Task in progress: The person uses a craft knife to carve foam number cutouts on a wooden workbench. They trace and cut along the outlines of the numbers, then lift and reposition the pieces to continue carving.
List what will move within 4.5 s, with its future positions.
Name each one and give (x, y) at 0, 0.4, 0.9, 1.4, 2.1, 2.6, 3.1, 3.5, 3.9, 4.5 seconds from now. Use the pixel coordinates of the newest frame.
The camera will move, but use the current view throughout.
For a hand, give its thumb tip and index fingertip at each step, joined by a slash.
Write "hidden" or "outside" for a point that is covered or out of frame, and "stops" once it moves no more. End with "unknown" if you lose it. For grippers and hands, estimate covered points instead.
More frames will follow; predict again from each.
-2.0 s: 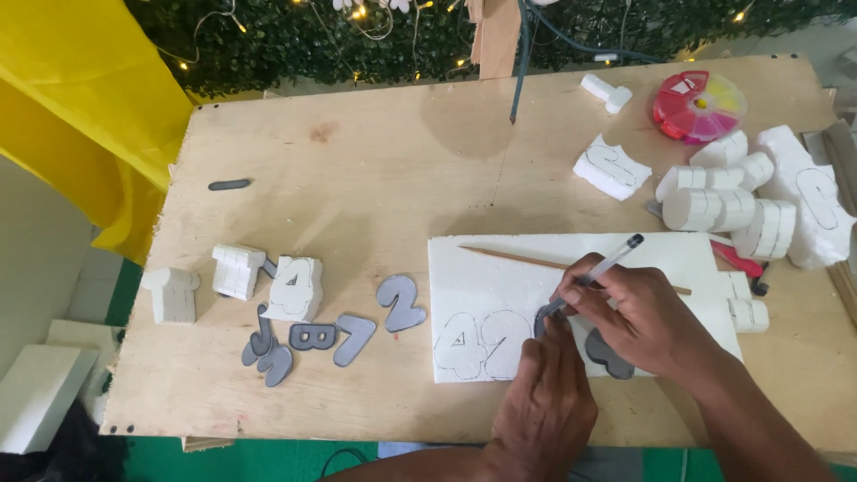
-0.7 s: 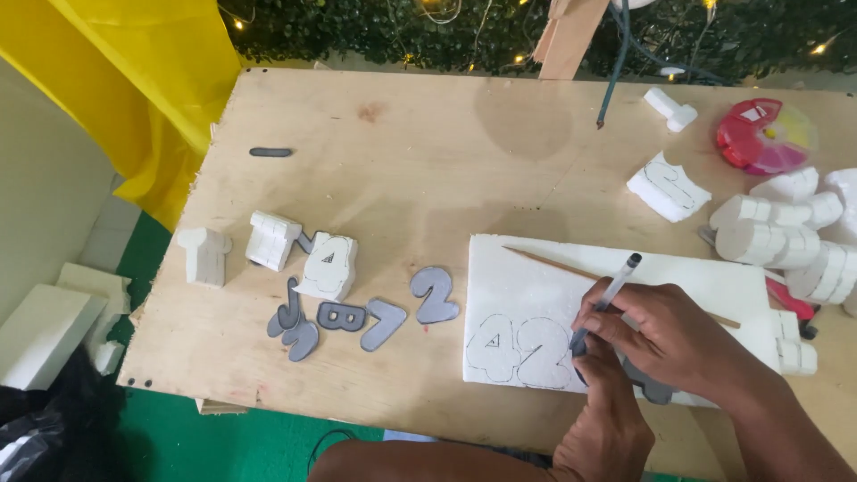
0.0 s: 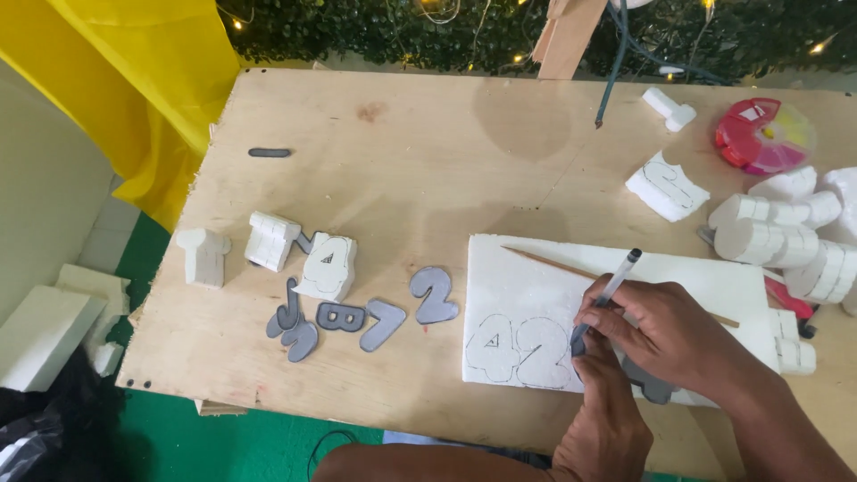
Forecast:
clear ballpoint pen with black ends: (605, 296) (618, 281) (684, 281) (732, 368) (702, 402) (670, 389) (645, 380) (644, 379) (645, 378) (669, 462)
left hand: (618, 388)/(606, 350) (616, 385)/(608, 346) (612, 385)/(609, 339) (615, 387)/(611, 342) (625, 395)/(614, 344) (612, 406)/(610, 352) (580, 352)/(590, 349) (562, 327)/(571, 350) (586, 321)/(581, 344) (571, 317)/(582, 337)
right hand: (590, 315)/(584, 319) (599, 302)/(598, 305) (651, 291)/(642, 290) (689, 357)/(671, 335) (659, 386)/(655, 361) (644, 395)/(652, 344) (616, 385)/(631, 356) (614, 385)/(631, 349) (613, 386)/(629, 350) (639, 437)/(644, 410)

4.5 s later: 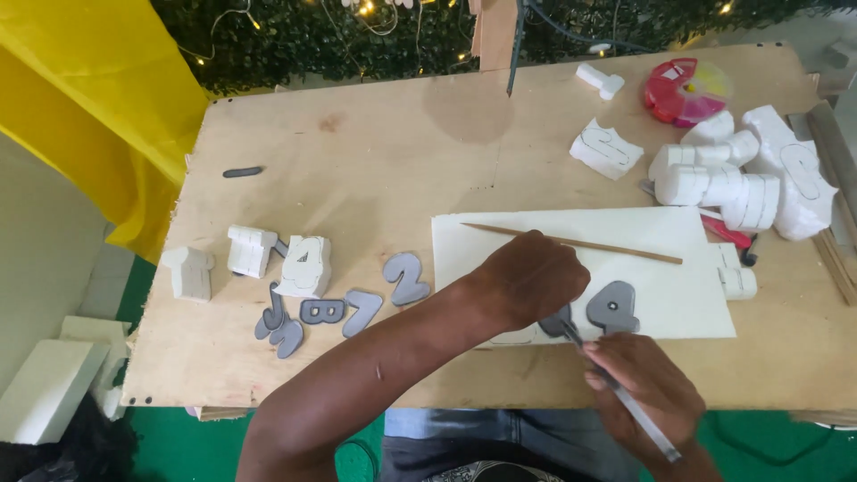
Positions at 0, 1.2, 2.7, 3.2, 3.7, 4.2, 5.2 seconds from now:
clear ballpoint pen with black ends: (619, 391) (576, 384) (642, 399) (625, 354) (617, 350) (616, 357) (620, 350)
left hand: (531, 283)/(540, 298) (536, 288)/(541, 313) (511, 293)/(532, 310) (507, 299)/(529, 322) (512, 294)/(529, 316) (515, 295)/(529, 316) (510, 295)/(536, 305)
right hand: (592, 374)/(592, 349) (551, 360)/(549, 343) (608, 380)/(608, 365) (588, 338)/(589, 322) (581, 334)/(582, 317) (581, 342)/(582, 324) (587, 336)/(588, 318)

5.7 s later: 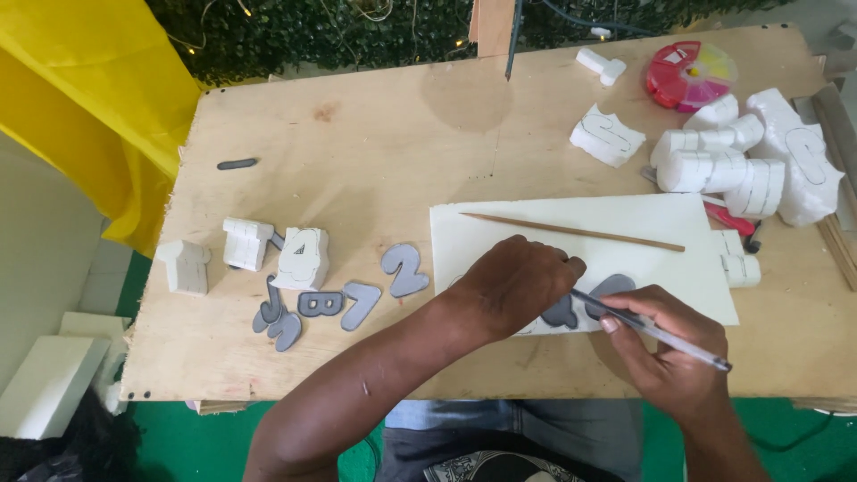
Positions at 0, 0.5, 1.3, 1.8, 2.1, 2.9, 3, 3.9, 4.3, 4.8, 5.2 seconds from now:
clear ballpoint pen with black ends: (651, 329) (615, 253) (615, 244) (614, 245) (614, 245) (620, 248) (619, 253) (622, 259) (619, 280) (621, 316) (623, 328)
left hand: (517, 286)/(541, 293) (529, 276)/(570, 260) (531, 275)/(579, 229) (527, 277)/(581, 231) (523, 281)/(581, 230) (514, 282)/(580, 234) (514, 282)/(578, 237) (517, 282)/(576, 244) (511, 290)/(553, 281) (514, 287)/(527, 307) (515, 287)/(528, 307)
right hand: (604, 320)/(602, 301) (589, 276)/(583, 279) (584, 270)/(587, 280) (583, 275)/(589, 285) (582, 274)/(594, 288) (585, 273)/(585, 277) (584, 275)/(582, 276) (591, 280)/(584, 276) (590, 291)/(584, 286) (586, 321)/(581, 297) (590, 332)/(583, 305)

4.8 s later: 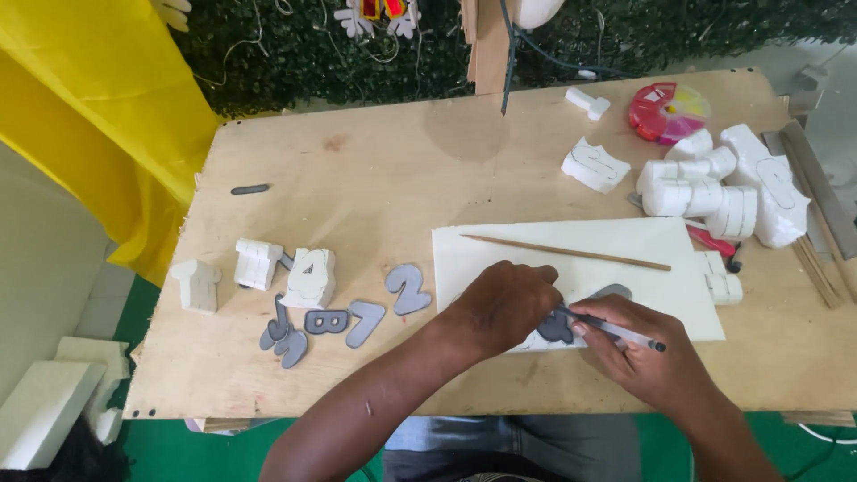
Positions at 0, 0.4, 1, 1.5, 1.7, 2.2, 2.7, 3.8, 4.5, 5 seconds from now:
clear ballpoint pen with black ends: (611, 328) (613, 340) (611, 353) (612, 355) (626, 349) (622, 332) (620, 327) (627, 323) (616, 322) (620, 322)
right hand: (579, 334)/(573, 311) (582, 344)/(575, 318) (584, 355)/(577, 331) (584, 354)/(579, 333) (594, 345)/(587, 325) (587, 333)/(585, 318) (587, 329)/(582, 320) (596, 325)/(593, 316) (585, 328)/(581, 313) (586, 322)/(582, 311)

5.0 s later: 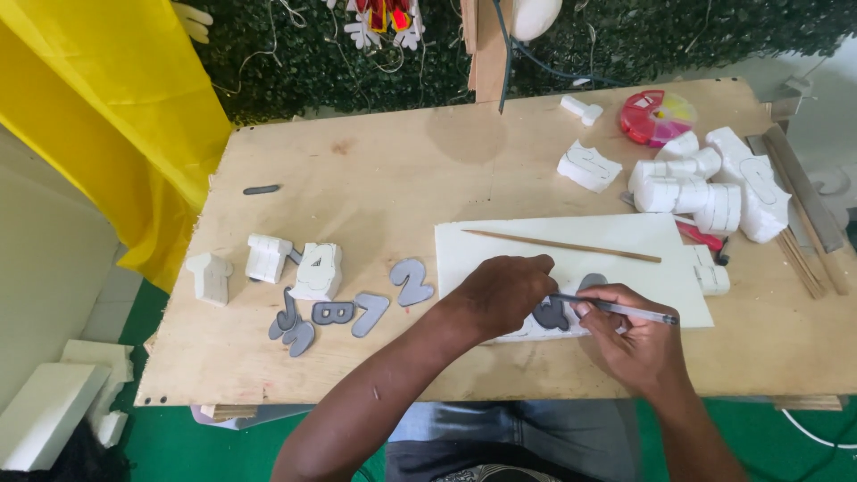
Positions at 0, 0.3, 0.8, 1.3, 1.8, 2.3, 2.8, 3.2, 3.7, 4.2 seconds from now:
clear ballpoint pen with black ends: (612, 308) (611, 309) (616, 312) (618, 313) (617, 312) (637, 307) (635, 312) (624, 328) (635, 327) (633, 329)
gray letter Q template: (550, 309) (550, 309) (550, 309) (550, 309) (550, 309) (548, 309) (503, 287) (499, 290) (499, 295) (502, 297)
left hand: (505, 300)/(521, 310) (505, 298)/(522, 309) (505, 300)/(523, 307) (502, 299)/(520, 308) (504, 298)/(526, 306) (504, 298)/(531, 306) (475, 281)/(481, 276) (500, 276)/(508, 252) (478, 270)/(479, 247) (478, 276)/(482, 251)
right hand: (580, 309)/(576, 299) (580, 311)/(573, 298) (585, 311)/(582, 301) (589, 314)/(584, 307) (588, 313)/(586, 306) (608, 303)/(603, 296) (608, 304)/(603, 295) (602, 309)/(594, 294) (615, 305)/(610, 293) (611, 308)/(605, 298)

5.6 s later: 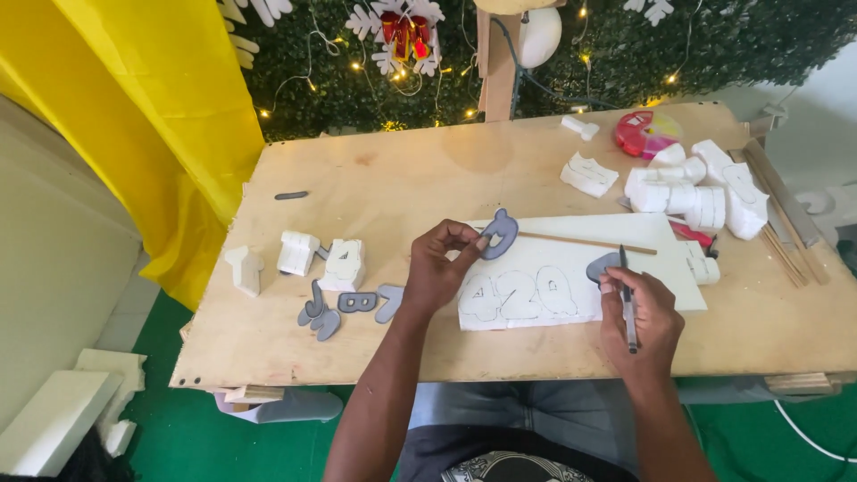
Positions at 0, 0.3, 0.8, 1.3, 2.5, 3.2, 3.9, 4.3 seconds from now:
clear ballpoint pen with black ends: (628, 299) (627, 301) (629, 300) (625, 299) (654, 299) (642, 292) (644, 297) (626, 318)
gray letter Q template: (498, 236) (501, 236) (502, 233) (497, 228) (487, 262) (486, 270) stops
right hand: (609, 286)/(607, 274) (607, 286)/(607, 275) (608, 287)/(608, 275) (605, 285)/(604, 272) (630, 282)/(628, 269) (609, 287)/(618, 268) (626, 293)/(617, 274) (603, 312)/(597, 295)

